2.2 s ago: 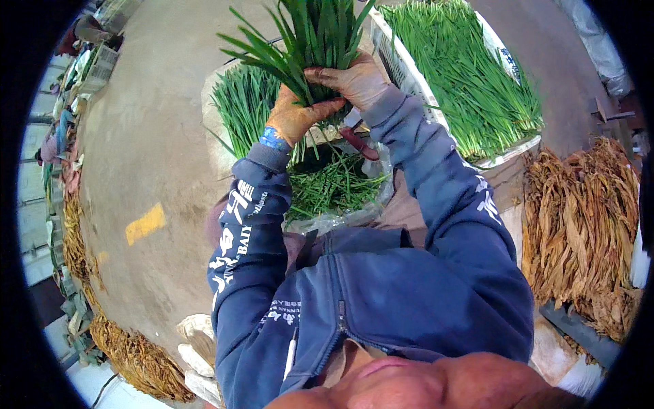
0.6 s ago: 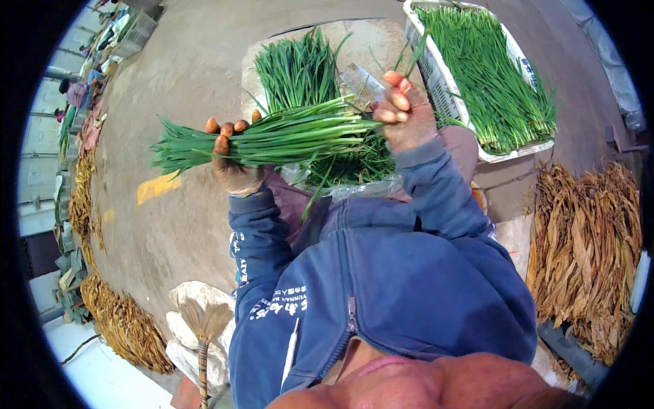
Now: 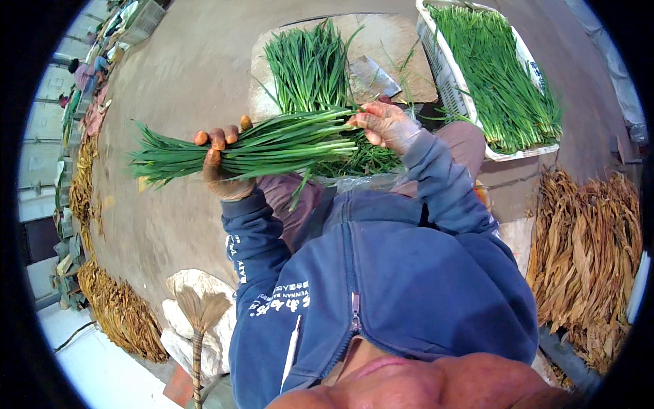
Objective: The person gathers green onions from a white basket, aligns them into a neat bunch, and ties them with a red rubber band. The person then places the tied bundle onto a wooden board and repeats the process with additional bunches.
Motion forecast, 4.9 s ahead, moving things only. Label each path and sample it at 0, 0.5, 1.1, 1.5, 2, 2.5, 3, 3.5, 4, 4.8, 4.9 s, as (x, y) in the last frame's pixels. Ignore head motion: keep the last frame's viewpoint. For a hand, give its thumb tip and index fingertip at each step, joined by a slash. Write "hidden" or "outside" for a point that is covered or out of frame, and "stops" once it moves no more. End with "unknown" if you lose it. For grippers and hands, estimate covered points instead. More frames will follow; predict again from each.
bunch of green onions: (255, 146) (243, 142) (268, 137) (260, 136) (278, 132) (257, 128) (274, 129) (268, 124) (257, 114) (267, 120) (267, 120)
left hand: (216, 153)/(203, 138) (200, 148)/(191, 139) (232, 133)/(229, 127) (222, 139)/(220, 134) (240, 135)/(240, 128) (216, 146)/(218, 138) (226, 140)/(229, 132) (221, 139)/(224, 129) (208, 136)/(212, 127) (221, 136)/(223, 127) (221, 136)/(224, 127)
right hand: (358, 113)/(350, 125) (365, 142)/(365, 114) (326, 108)/(319, 100) (374, 98)/(361, 103) (333, 139)/(325, 141) (390, 106)/(379, 115) (333, 109)/(320, 123) (353, 111)/(343, 108) (339, 153)/(332, 154) (324, 136)/(312, 141) (325, 135)/(313, 139)

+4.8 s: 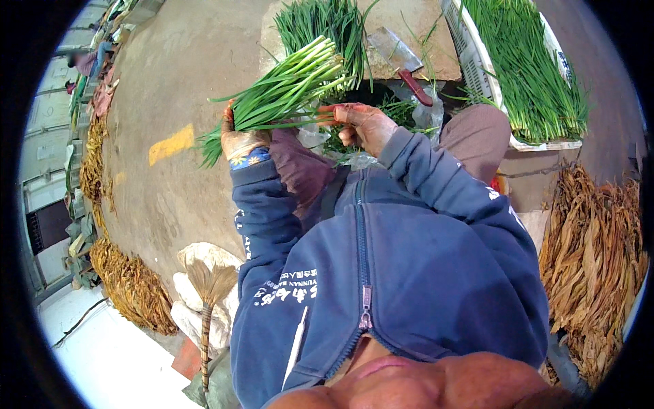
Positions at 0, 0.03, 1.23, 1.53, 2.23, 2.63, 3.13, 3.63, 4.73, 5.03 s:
bunch of green onions: (276, 94) (276, 93) (268, 110) (270, 115) (275, 109) (278, 113) (274, 114) (281, 112) (295, 110) (293, 114)
left hand: (226, 112)/(229, 102) (227, 112)/(229, 102) (222, 114)/(224, 106) (234, 110)/(234, 101) (229, 113)/(227, 104) (235, 112)/(232, 104) (228, 121)/(226, 114) (233, 119)/(234, 110) (248, 119)/(248, 108) (245, 115)/(252, 104)
right hand: (337, 112)/(324, 116) (338, 111)/(325, 115) (342, 102)/(342, 63) (312, 88)/(312, 81) (348, 88)/(346, 80) (342, 99)/(339, 85) (389, 101)/(390, 85) (374, 95)/(367, 86) (372, 79)/(366, 71) (346, 111)/(343, 99)

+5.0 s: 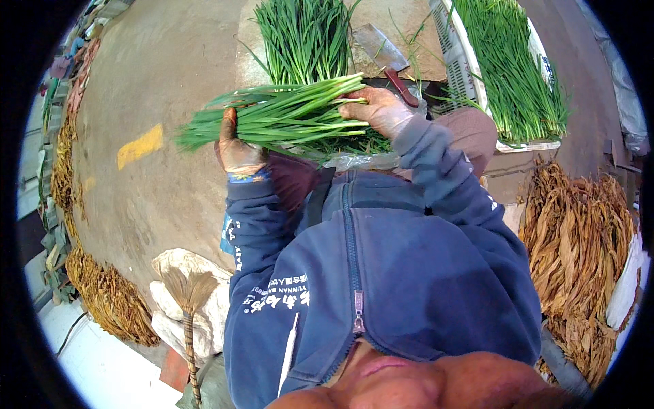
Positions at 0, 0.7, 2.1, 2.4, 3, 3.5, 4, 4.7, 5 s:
bunch of green onions: (278, 115) (248, 139) (370, 44) (361, 48) (389, 59) (328, 38) (299, 43) (318, 42) (313, 39)
left hand: (226, 116)/(233, 104) (190, 151)/(184, 140) (343, 89)/(316, 59) (379, 122)/(373, 112) (374, 138)/(354, 116) (265, 61)/(260, 71) (312, 63)/(270, 56) (331, 68)/(290, 49) (328, 68)/(283, 50)
right hand: (339, 114)/(334, 100) (381, 106)/(377, 90) (385, 59)/(346, 48) (364, 69)/(348, 61) (389, 49)/(379, 42) (319, 19)/(312, 21) (290, 24)/(301, 25) (336, 70)/(338, 70) (339, 67)/(343, 65)

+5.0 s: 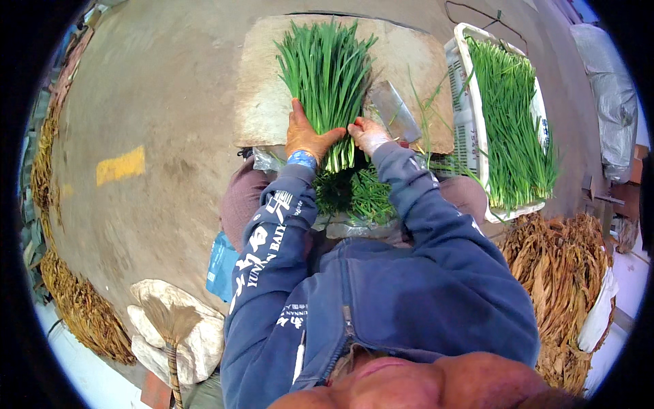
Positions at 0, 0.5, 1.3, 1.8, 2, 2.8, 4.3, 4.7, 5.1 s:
bunch of green onions: (325, 90) (325, 82) (330, 95) (325, 103) stops
red tie band: hidden hidden hidden hidden hidden (493, 268) (401, 240) (371, 247) (372, 250)
left hand: (341, 133)/(292, 101) (337, 132)/(302, 110) (335, 132)/(297, 106) (288, 96)/(264, 89) (280, 119)/(262, 110) (353, 206)/(353, 196) (348, 246)/(359, 233) (361, 246)/(369, 235) (361, 247)/(368, 234)
right hand: (349, 127)/(351, 122) (288, 115)/(282, 100) (425, 128)/(414, 110) (514, 259)/(507, 254) (471, 258)/(465, 261) (520, 257)/(503, 248) (447, 225)/(427, 216) (371, 247)/(363, 239) (370, 249)/(366, 245)

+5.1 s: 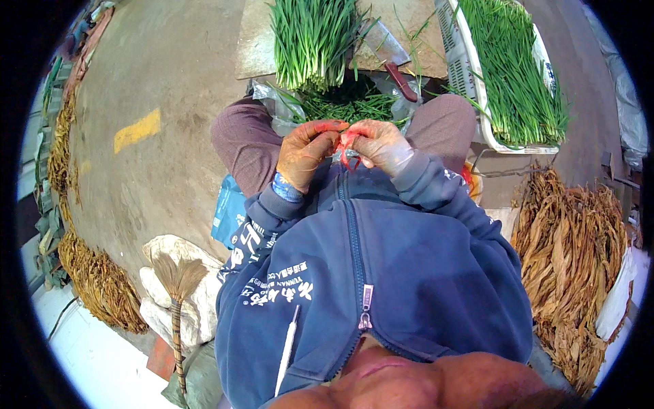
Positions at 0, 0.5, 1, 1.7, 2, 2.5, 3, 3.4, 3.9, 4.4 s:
red tie band: (346, 143) (346, 140) (345, 140) (353, 113) (350, 106) (365, 90) (370, 85) (376, 79) (362, 47) (366, 43)
left hand: (333, 137)/(342, 127) (334, 133)/(342, 129) (334, 134)/(339, 135) (296, 123)/(306, 123) (288, 117)/(293, 117) (276, 104)/(279, 102) (278, 109)/(281, 110) (280, 110)/(285, 110) (270, 56)/(270, 60) (286, 62)/(288, 65)
right hand: (344, 140)/(342, 141) (341, 144)/(342, 144) (343, 140)/(343, 139) (404, 93)/(384, 96) (408, 88)/(394, 91) (394, 81)/(387, 81) (386, 71)/(380, 74) (389, 67)/(383, 70) (350, 49)/(350, 53) (357, 49)/(356, 51)

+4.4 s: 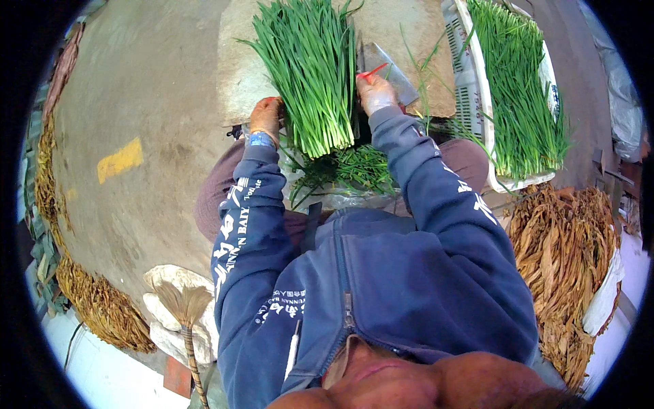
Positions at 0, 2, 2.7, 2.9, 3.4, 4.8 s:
bunch of green onions: (312, 82) (298, 62) (288, 68) (288, 66) (292, 64) (301, 55)
red tie band: (368, 73) (295, 94) (279, 96) (278, 94) (278, 93) (298, 70)
left hand: (275, 98)/(278, 100) (296, 92)/(289, 90) (271, 98)/(265, 90) (269, 97)/(262, 88) (271, 95)/(274, 86) (317, 117)/(293, 82)
right hand: (357, 79)/(355, 81) (296, 101)/(297, 94) (284, 97)/(292, 93) (286, 96)/(294, 93) (283, 98)/(294, 93) (294, 83)/(291, 77)

